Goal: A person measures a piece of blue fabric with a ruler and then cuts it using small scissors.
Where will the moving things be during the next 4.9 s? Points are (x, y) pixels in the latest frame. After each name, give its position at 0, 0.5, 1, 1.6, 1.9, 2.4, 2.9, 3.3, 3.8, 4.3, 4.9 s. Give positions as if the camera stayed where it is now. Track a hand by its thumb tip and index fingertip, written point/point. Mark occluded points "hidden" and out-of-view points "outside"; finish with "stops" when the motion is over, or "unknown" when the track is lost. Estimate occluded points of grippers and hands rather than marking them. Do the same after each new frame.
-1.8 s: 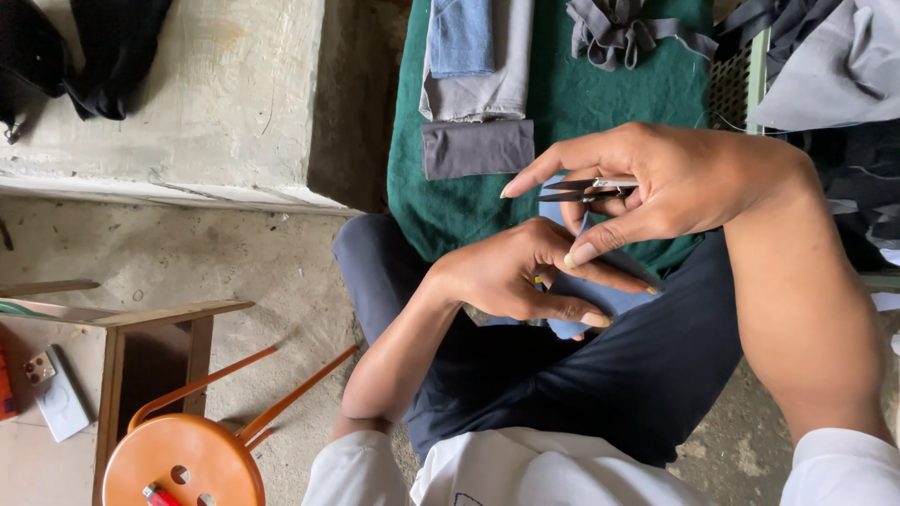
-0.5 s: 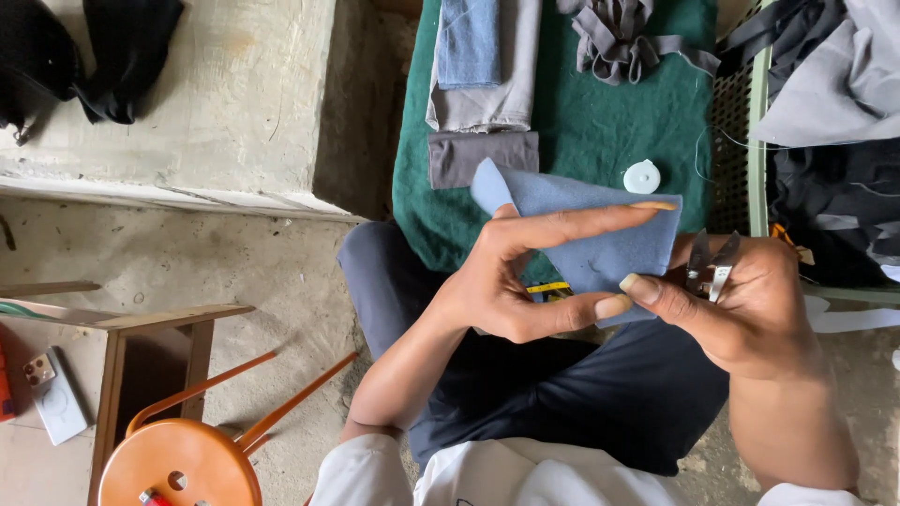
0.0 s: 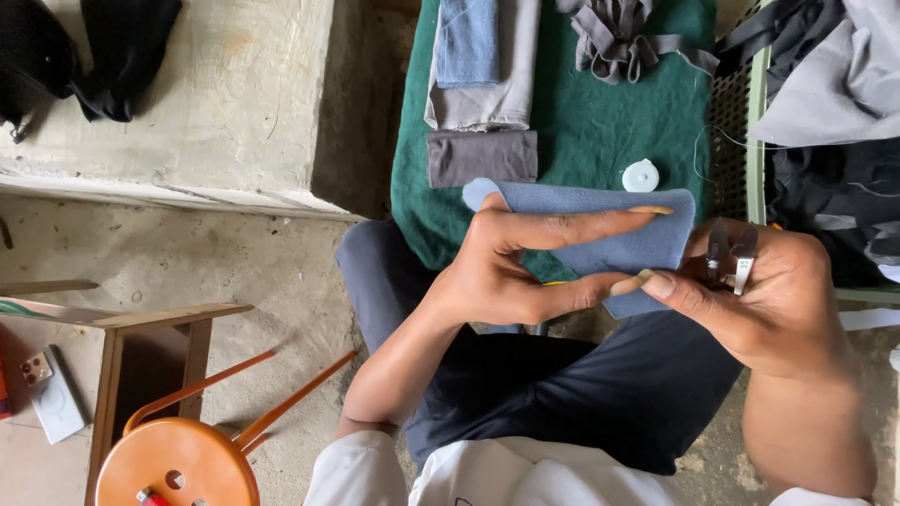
large blue fabric piece: (598, 239) (603, 214) (611, 224) (609, 226) (612, 227) (601, 217) (616, 222) stops
small thread scissors: (730, 260) (744, 261) (794, 292) (768, 278) (762, 267) (755, 290) (793, 293) (789, 289) (782, 286) stops
left hand: (624, 288)/(640, 217) (661, 273)/(651, 196) (671, 288)/(665, 209) (672, 294)/(653, 197) (674, 296)/(652, 198) (665, 277)/(637, 181) (678, 287)/(661, 188) (682, 291)/(667, 189) stops
right hand: (651, 280)/(685, 291) (658, 279)/(682, 270) (745, 277)/(716, 271) (697, 274)/(696, 271) (701, 275)/(686, 268) (761, 305)/(695, 252) (735, 269)/(719, 295) (722, 268)/(714, 297) (713, 267)/(712, 291) (714, 267)/(704, 281) (705, 270)/(700, 277)

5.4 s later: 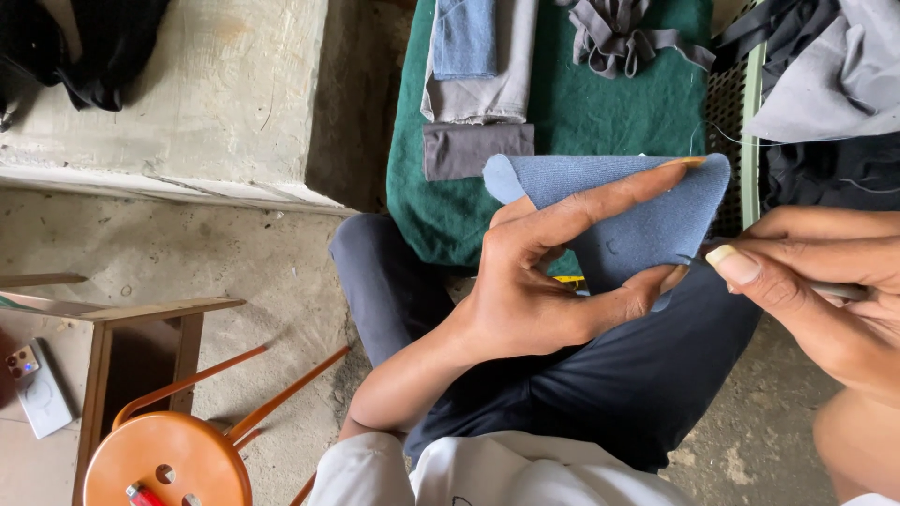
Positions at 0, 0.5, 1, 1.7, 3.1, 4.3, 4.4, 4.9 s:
small thread scissors: (783, 278) (779, 275) (775, 275) (773, 276) (770, 275) (770, 275) (770, 274) (766, 268)
right hand: (717, 261)/(702, 275) (708, 259)/(698, 270) (704, 258)/(691, 266) (705, 256)/(696, 274) (702, 257)/(686, 278) (697, 259)/(677, 273) (698, 257)/(681, 272) (739, 259)/(725, 281)

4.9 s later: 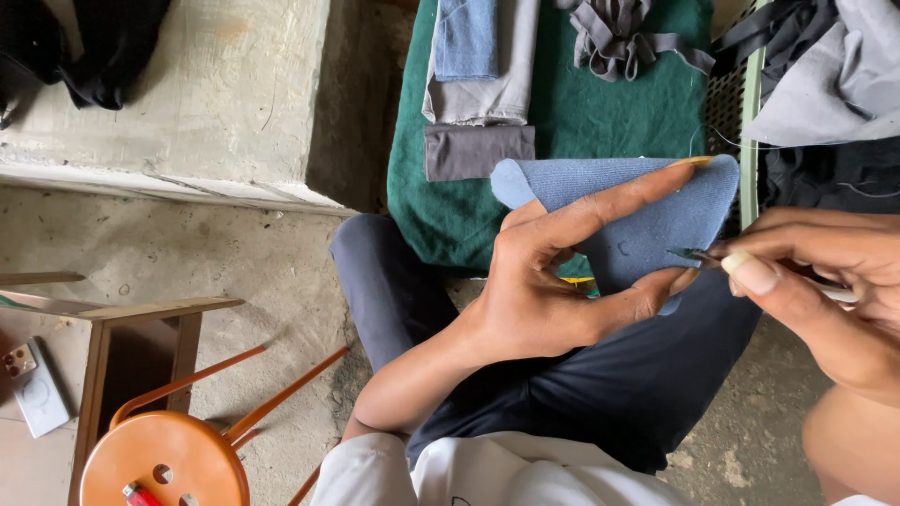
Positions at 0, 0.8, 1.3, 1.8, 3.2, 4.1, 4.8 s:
small thread scissors: (766, 271) (739, 281) (748, 287) (769, 280) (745, 279) (755, 269) (758, 272)
left hand: (692, 285)/(674, 171) (659, 269)/(676, 184) (640, 288)/(663, 204) (641, 294)/(663, 204) (661, 276)/(659, 176) (672, 277)/(682, 175) (664, 275)/(690, 182)
right hand: (740, 262)/(726, 283) (669, 278)/(693, 278) (685, 284)/(700, 286) (736, 254)/(719, 284) (717, 255)/(723, 303) (701, 242)/(716, 289) (705, 248)/(720, 293)

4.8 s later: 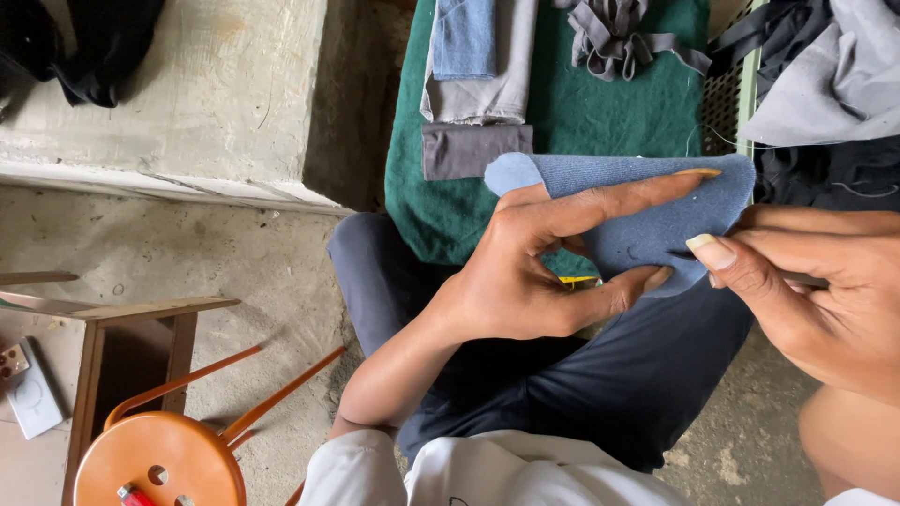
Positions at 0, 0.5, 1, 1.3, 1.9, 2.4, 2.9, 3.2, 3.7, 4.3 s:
left hand: (663, 273)/(689, 181) (663, 273)/(688, 182) (663, 277)/(689, 183) (659, 277)/(689, 181) (664, 284)/(696, 186) (664, 284)/(697, 186) (659, 287)/(698, 187) (667, 293)/(708, 188) (665, 289)/(706, 186) (658, 289)/(709, 185)
right hand: (703, 246)/(718, 291) (697, 244)/(730, 295) (697, 240)/(743, 300) (702, 242)/(717, 287) (698, 249)/(699, 282) (691, 249)/(681, 252) (706, 250)/(712, 284) (693, 249)/(705, 286) (687, 248)/(739, 305) (692, 244)/(717, 293)

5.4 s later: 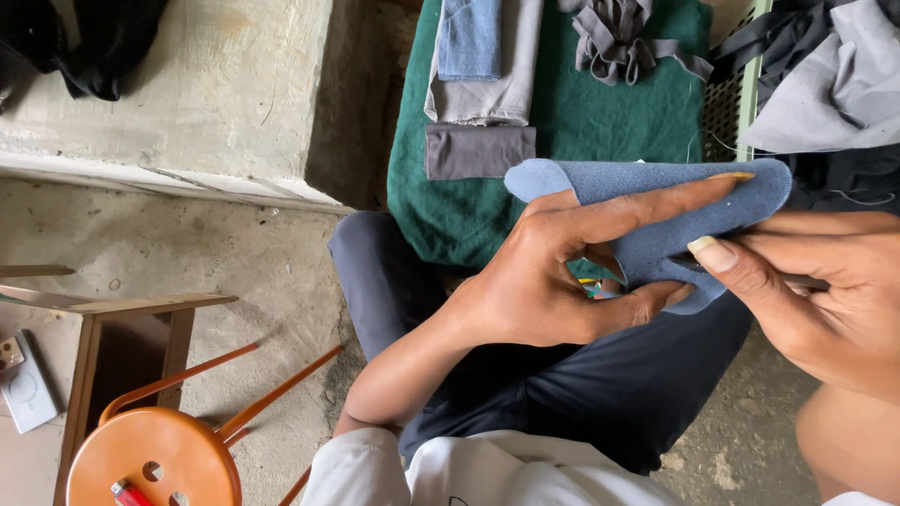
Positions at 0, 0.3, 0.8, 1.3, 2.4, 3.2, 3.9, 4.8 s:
small thread scissors: (754, 274) (750, 274) (751, 275) (747, 276) (745, 278) (743, 280) (739, 283) (735, 288)
left hand: (667, 288)/(723, 185) (673, 287)/(723, 188) (677, 295)/(722, 194) (672, 294)/(725, 193) (683, 297)/(738, 196) (680, 303)/(737, 193) (676, 306)/(738, 199) (687, 316)/(750, 204)
right hand: (701, 243)/(730, 295) (695, 247)/(744, 312) (696, 244)/(730, 300) (695, 247)/(718, 302) (693, 250)/(739, 313) (692, 255)/(705, 293) (688, 254)/(717, 300) (685, 261)/(677, 259)

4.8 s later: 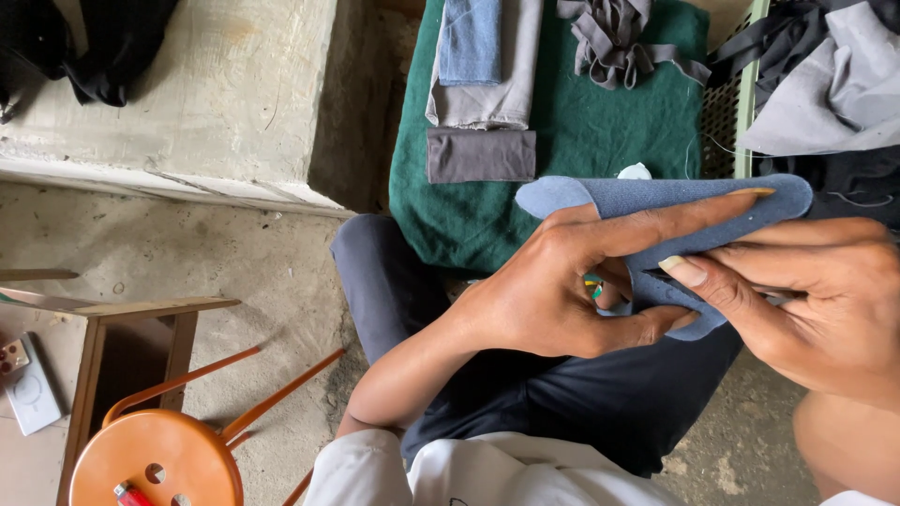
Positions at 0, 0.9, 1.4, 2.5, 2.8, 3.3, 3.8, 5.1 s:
large blue fabric piece: (667, 212) (669, 211) (669, 214) (677, 216) (679, 216) (678, 217) (675, 213) (539, 164)
small thread scissors: (731, 285) (729, 283) (725, 283) (731, 287) (733, 288) (730, 288) (731, 288) (765, 149)
left hand: (685, 314)/(744, 202) (683, 317)/(744, 208) (687, 321)/(737, 212) (683, 326)/(748, 213) (685, 329)/(752, 214) (686, 335)/(749, 222) (691, 339)/(747, 215) (563, 164)/(576, 135)
right hand: (682, 259)/(675, 258) (681, 257)/(710, 302) (674, 260)/(707, 305) (678, 269)/(704, 300) (682, 262)/(729, 316) (677, 270)/(701, 301) (681, 264)/(737, 323) (720, 145)/(734, 167)

